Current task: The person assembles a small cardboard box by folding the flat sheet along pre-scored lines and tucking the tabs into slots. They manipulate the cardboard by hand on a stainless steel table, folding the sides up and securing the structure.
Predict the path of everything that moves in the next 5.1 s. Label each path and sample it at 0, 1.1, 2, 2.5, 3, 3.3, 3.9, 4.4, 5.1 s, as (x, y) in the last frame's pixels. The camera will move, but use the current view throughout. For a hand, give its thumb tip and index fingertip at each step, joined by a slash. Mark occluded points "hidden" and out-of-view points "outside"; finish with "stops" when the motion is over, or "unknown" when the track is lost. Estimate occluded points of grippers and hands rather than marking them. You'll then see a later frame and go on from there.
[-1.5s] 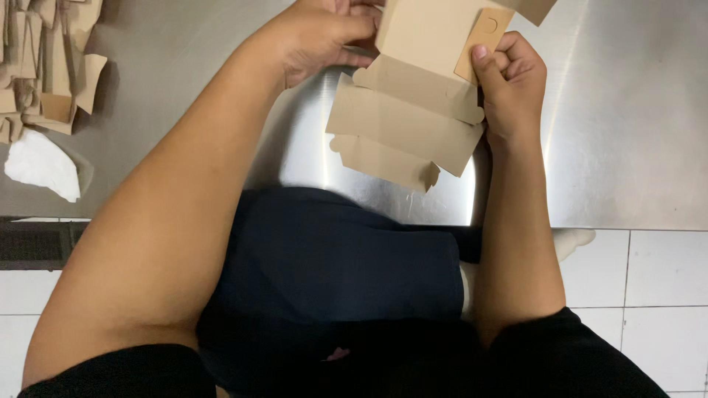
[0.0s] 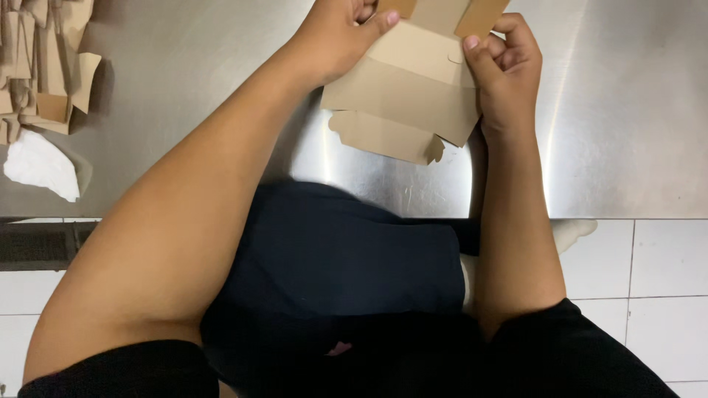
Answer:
brown cardboard box blank: (412, 66) (420, 60) (432, 59) (426, 50) (419, 59) (417, 61) (430, 95) (410, 131) (396, 117)
left hand: (396, 15)/(390, 22) (392, 26)/(385, 6) (374, 54)/(390, 12) (354, 10)/(380, 24) (376, 25)/(362, 14) (403, 16)/(372, 14) (424, 57)/(399, 73) (433, 89)/(386, 108) (400, 66)/(354, 85)
right hand: (468, 37)/(478, 35) (472, 37)/(478, 12) (486, 30)/(493, 11) (487, 26)/(497, 6) (484, 29)/(490, 43) (473, 40)/(477, 58) (475, 76)/(461, 85) (439, 93)/(430, 105) (448, 86)/(439, 100)

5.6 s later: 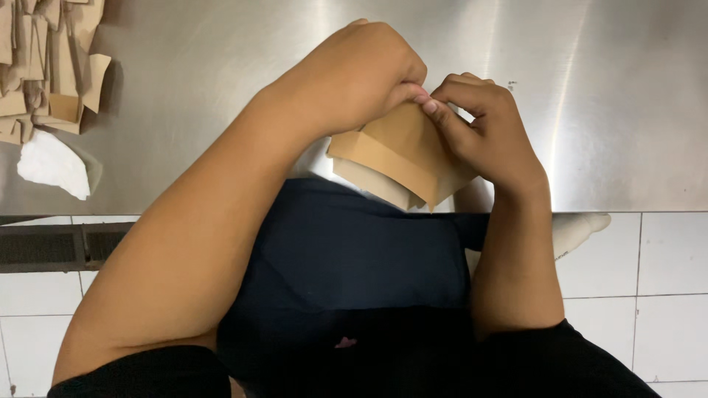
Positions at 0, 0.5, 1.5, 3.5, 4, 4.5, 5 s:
brown cardboard box blank: (400, 149) (382, 112) (428, 70) (422, 52) stops
left hand: (425, 93)/(377, 99) (384, 45)/(372, 73) (381, 4)/(390, 17) (318, 32)/(311, 38) unknown
right hand: (425, 101)/(423, 120) (434, 92)/(453, 124) (469, 49)/(462, 65) (456, 56)/(461, 64) (455, 50)/(454, 62) (467, 41)/(478, 73) (460, 43)/(469, 71)

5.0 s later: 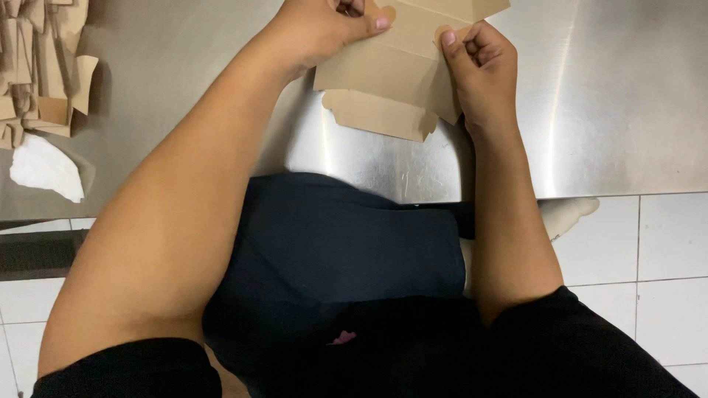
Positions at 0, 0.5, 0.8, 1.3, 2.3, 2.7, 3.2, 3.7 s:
brown cardboard box blank: (404, 46) (405, 47) (400, 48) (399, 50) (414, 46) (410, 47) (374, 85) (355, 106)
left hand: (390, 20)/(367, 24) (374, 22)/(372, 23) (368, 24)/(359, 23) (366, 25)/(360, 20) (367, 39)/(370, 10) (372, 25)/(377, 25) (364, 45)/(357, 54) (376, 48)/(341, 55)
right hand: (445, 31)/(455, 59) (444, 40)/(448, 32) (441, 44)/(454, 31) (443, 43)/(457, 43) (443, 55)/(448, 37) (451, 50)/(447, 51) (448, 42)/(439, 34) (412, 83)/(416, 91)

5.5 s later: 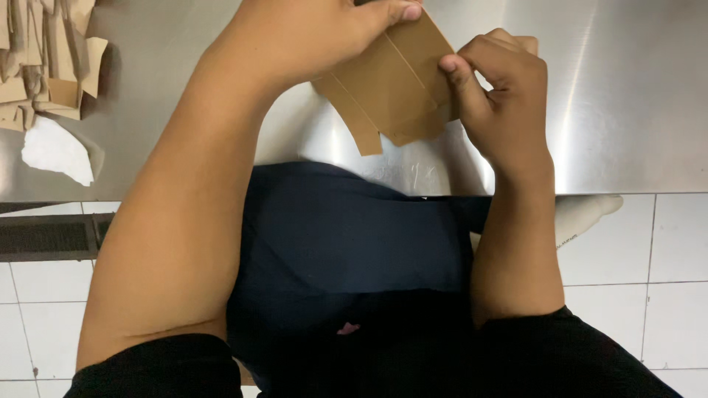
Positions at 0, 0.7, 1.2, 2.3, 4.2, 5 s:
brown cardboard box blank: (389, 83) (402, 121) (434, 70) (394, 43) (401, 37) (413, 25)
left hand: (409, 7)/(395, 26) (438, 48)/(419, 58) unknown
right hand: (447, 56)/(462, 91) (447, 55)/(446, 78) (458, 34)/(464, 66) (463, 16)/(464, 46) (463, 28)/(458, 54) (469, 25)/(461, 45)

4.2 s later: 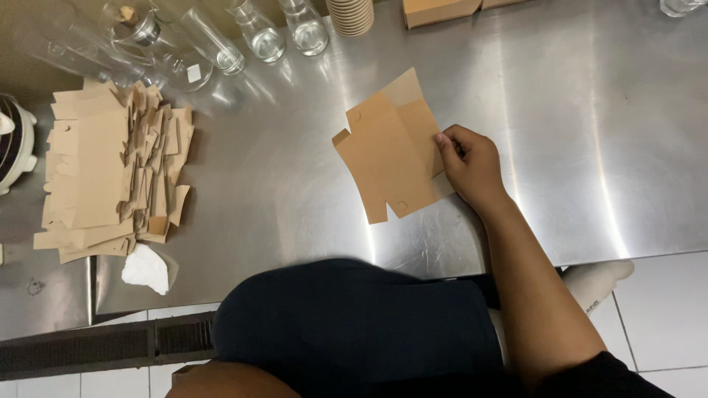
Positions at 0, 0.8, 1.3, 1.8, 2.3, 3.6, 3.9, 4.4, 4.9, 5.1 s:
brown cardboard box blank: (393, 149) (395, 145) (410, 160) (428, 140) (418, 136) (419, 141) (418, 142) (409, 137) (404, 146) (405, 149)
right hand: (440, 136)/(442, 154) (441, 136)/(439, 150) (428, 141)/(418, 159) (477, 130)/(433, 118) (449, 138)/(463, 158) (466, 124)/(439, 121) (455, 129)/(432, 120) (418, 161)/(422, 139) (427, 144)/(435, 167) (422, 153)/(433, 168)

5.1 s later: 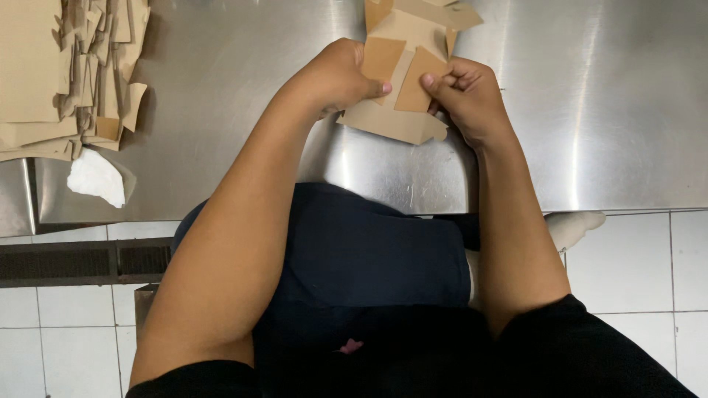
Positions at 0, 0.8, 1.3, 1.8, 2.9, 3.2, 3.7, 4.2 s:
brown cardboard box blank: (407, 66) (404, 58) (406, 61) (402, 63) (406, 69) (401, 70) (396, 55) (402, 42)
left hand: (390, 87)/(390, 74) (386, 19)/(390, 61) (379, 76)/(374, 101) (377, 25)/(354, 70) (381, 85)/(345, 95) (402, 70)/(374, 58) (358, 40)/(370, 40) (342, 21)/outside
right hand: (425, 74)/(434, 94) (420, 86)/(420, 90) (430, 71)/(426, 90) (427, 73)/(420, 89) (446, 50)/(450, 84) (432, 56)/(439, 93) (425, 75)/(453, 28) (493, 32)/(463, 39)

